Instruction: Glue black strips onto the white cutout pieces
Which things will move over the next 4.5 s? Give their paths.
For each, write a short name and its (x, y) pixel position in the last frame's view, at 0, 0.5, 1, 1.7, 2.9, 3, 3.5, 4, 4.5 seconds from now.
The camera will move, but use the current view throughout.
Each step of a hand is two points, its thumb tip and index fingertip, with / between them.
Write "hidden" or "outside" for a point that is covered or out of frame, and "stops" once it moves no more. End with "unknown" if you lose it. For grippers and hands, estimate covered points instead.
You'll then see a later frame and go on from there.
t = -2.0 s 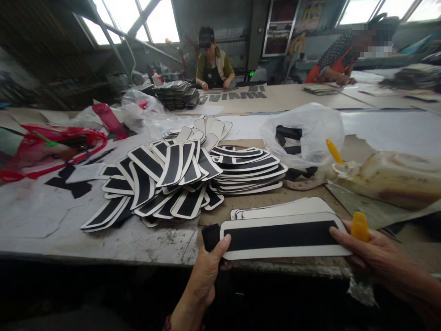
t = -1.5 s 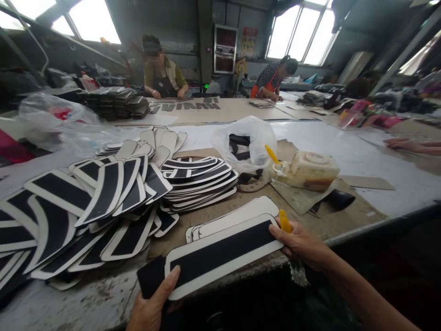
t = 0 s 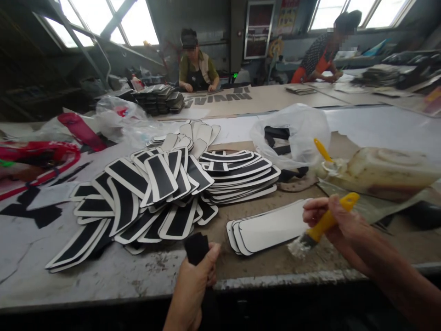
yellow-handled glue brush: (325, 223) (296, 225) (284, 226) (315, 220) (324, 235) (324, 237) (290, 255) (344, 241) (294, 269)
bunch of black strips: (198, 255) (225, 240) (226, 240) (227, 239) (226, 239) (226, 239) (227, 240) (239, 255) (257, 277)
left hand: (217, 244)/(214, 247) (244, 236)/(241, 244) (243, 239)/(239, 243) (247, 241)/(241, 237) (245, 239)/(240, 240) stops
right hand: (328, 200)/(307, 209) (300, 210)/(292, 217) (283, 216)/(283, 221) (308, 211)/(309, 214) (320, 231)/(313, 229) (319, 233)/(312, 231) (286, 256)/(278, 252) (349, 226)/(329, 234) (269, 274)/(273, 276)

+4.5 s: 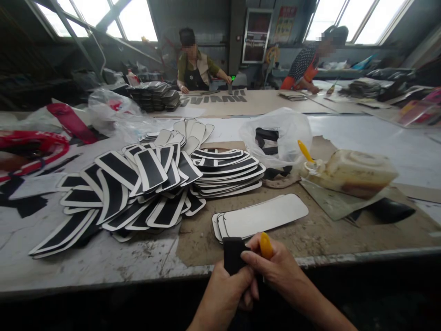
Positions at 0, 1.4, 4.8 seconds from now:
yellow-handled glue brush: (266, 248) (245, 207) (314, 198)
bunch of black strips: (234, 257) (208, 222) hidden
left hand: (258, 258)/(256, 293) (231, 225)/(228, 220) unknown
right hand: (243, 252)/(248, 256) (240, 217)/(254, 219) (295, 198)/(302, 207)

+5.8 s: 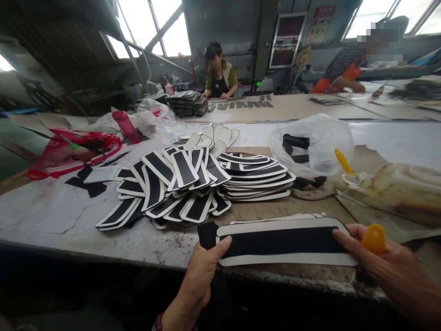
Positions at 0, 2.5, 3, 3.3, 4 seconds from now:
yellow-handled glue brush: (373, 250) (362, 262) (365, 271) (364, 275) (359, 277)
bunch of black strips: (207, 236) (213, 246) (215, 250) (214, 251) (213, 247)
white cutout piece: (286, 242) (276, 253) (281, 259) (285, 258) (272, 254)
single black strip: (285, 242) (276, 253) (281, 259) (284, 258) (272, 254)
left hand: (231, 235)/(228, 229) (240, 250)/(227, 245) (238, 252)/(233, 249) (235, 249)/(231, 245) (239, 244)/(227, 242)
right hand: (336, 233)/(340, 241) (330, 244)/(323, 249) (338, 248)/(329, 253) (334, 251)/(332, 259) (325, 246)/(333, 260)

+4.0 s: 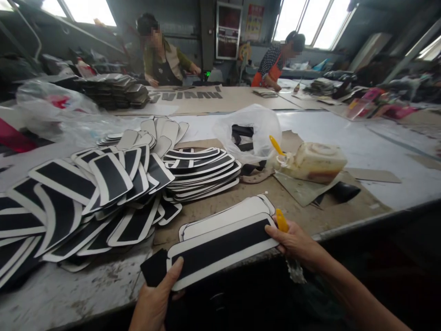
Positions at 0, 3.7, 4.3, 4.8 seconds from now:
yellow-handled glue brush: (288, 243) hidden (273, 216) (231, 224)
bunch of black strips: (154, 269) (134, 282) (144, 257) (176, 247)
white cutout piece: (222, 250) (215, 250) (200, 275) (220, 274)
single black strip: (222, 250) (215, 250) (199, 276) (220, 274)
left hand: (185, 254)/(175, 254) (156, 261)/(160, 271) (174, 247)/(172, 250) (204, 242)/(207, 234)

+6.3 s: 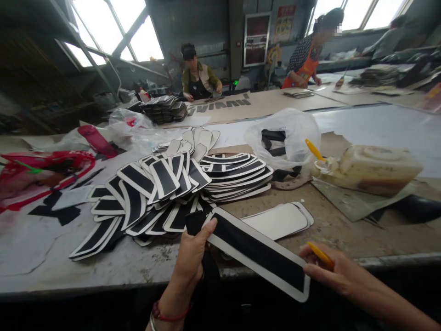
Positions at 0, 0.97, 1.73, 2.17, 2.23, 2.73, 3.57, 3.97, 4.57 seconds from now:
yellow-handled glue brush: (324, 259) (309, 228) (309, 226) (303, 221) (305, 220) (331, 262) (331, 250) (319, 252) (314, 255)
bunch of black strips: (196, 226) (180, 244) (172, 250) (234, 271) (235, 272) (239, 271) (237, 269) (266, 283) (228, 243)
white cutout piece: (258, 252) (250, 241) (256, 236) (254, 235) (255, 236) (252, 235) (252, 235) (251, 240) (254, 241)
single black strip: (258, 252) (250, 240) (256, 236) (254, 234) (255, 235) (252, 235) (252, 234) (251, 240) (254, 240)
left hand: (217, 219)/(211, 217) (199, 240)/(197, 238) (194, 240)/(196, 249) (228, 256)/(238, 241) (228, 257)/(237, 242) (223, 260)/(237, 245) (222, 261)/(234, 242) (248, 273)/(260, 250) (224, 244)/(232, 223)
right hand: (302, 261)/(302, 260) (283, 226)/(291, 234) (286, 222)/(292, 232) (286, 220)/(293, 232) (288, 219)/(295, 232) (307, 244)/(293, 234) (316, 237)/(304, 225) (288, 236)/(304, 247) (293, 243)/(303, 259)

